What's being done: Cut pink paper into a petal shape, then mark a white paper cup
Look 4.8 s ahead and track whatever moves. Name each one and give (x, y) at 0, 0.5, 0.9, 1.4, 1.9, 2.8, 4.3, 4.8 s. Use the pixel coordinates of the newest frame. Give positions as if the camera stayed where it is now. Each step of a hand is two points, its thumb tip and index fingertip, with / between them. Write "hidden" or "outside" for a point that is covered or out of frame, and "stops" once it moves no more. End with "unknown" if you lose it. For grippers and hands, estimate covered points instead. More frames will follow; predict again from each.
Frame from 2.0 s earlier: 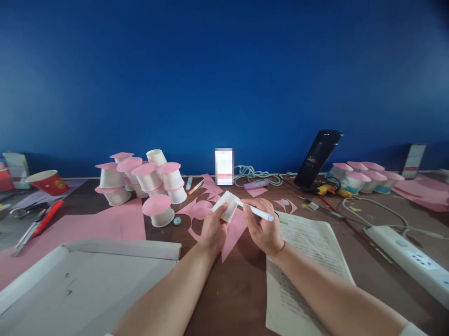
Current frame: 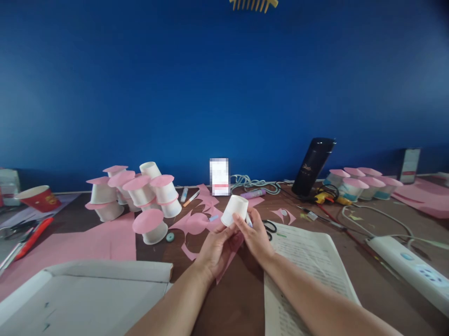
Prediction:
white paper cup: (235, 211) (223, 207) (222, 207) (223, 206) (222, 206) (223, 206) stops
white marker with lavender end: (248, 219) (254, 221) (246, 235) (245, 230) (244, 229) (250, 229) (246, 223) (246, 224)
left hand: (237, 225)/(238, 218) (221, 219)/(220, 219) (221, 219)/(221, 220) (221, 218)/(221, 218) (221, 217)/(221, 217) (224, 217)/(225, 218) (228, 218)/(230, 219) (227, 218)/(230, 219)
right hand: (236, 215)/(240, 208) (246, 216)/(245, 203) (236, 228)/(228, 216) (233, 224)/(228, 218) (234, 224)/(228, 217) (238, 225)/(232, 218) stops

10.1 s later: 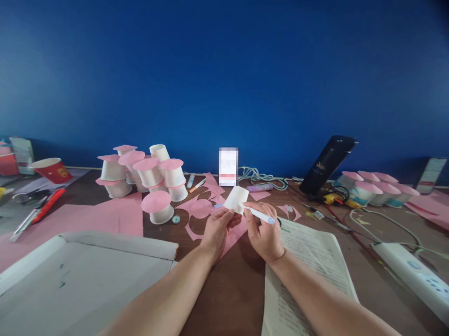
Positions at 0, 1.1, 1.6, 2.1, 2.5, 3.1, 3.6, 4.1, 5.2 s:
left hand: (237, 210)/(236, 213) (234, 208)/(233, 210) (233, 208)/(233, 209) (232, 208)/(231, 210) (229, 207)/(227, 208) (232, 208)/(231, 209) stops

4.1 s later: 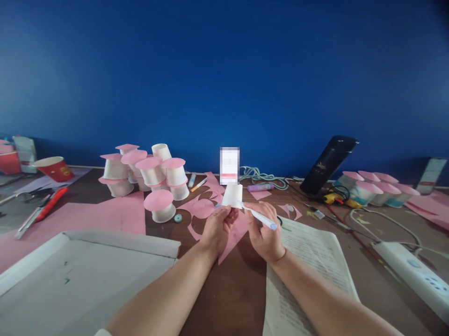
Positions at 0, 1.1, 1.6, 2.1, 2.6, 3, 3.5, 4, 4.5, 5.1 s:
white marker with lavender end: (261, 217) (259, 215) (257, 216) (259, 215) (260, 214) (262, 215) (262, 212) (260, 213) (263, 212) (258, 194)
right hand: (248, 212)/(244, 206) (249, 210)/(244, 204) (248, 211)/(243, 203) (249, 210)/(245, 203) (249, 210)/(245, 203) (250, 209)/(247, 201) (252, 207)/(247, 200) (250, 208)/(247, 200) (252, 208)/(248, 200) (248, 188)/(245, 181)

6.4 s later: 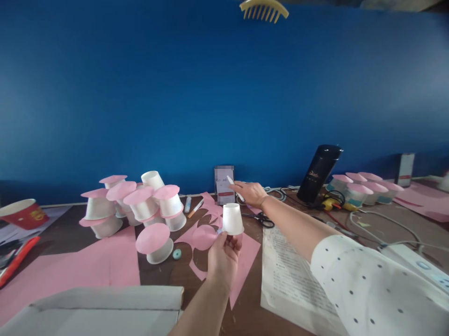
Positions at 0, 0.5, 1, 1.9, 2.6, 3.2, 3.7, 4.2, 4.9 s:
white marker with lavender end: (235, 188) (261, 179) (270, 241) (264, 252) (263, 252) (258, 249) (265, 249) (262, 250) (266, 250)
printed paper sheets: (297, 271) (301, 274) (307, 274) stops
right hand: (241, 193)/(228, 187) (256, 179)/(251, 171) (261, 240)/(254, 227) (252, 248)/(242, 237) (252, 249)/(243, 239) (251, 248)/(240, 236) (254, 246)/(245, 237) stops

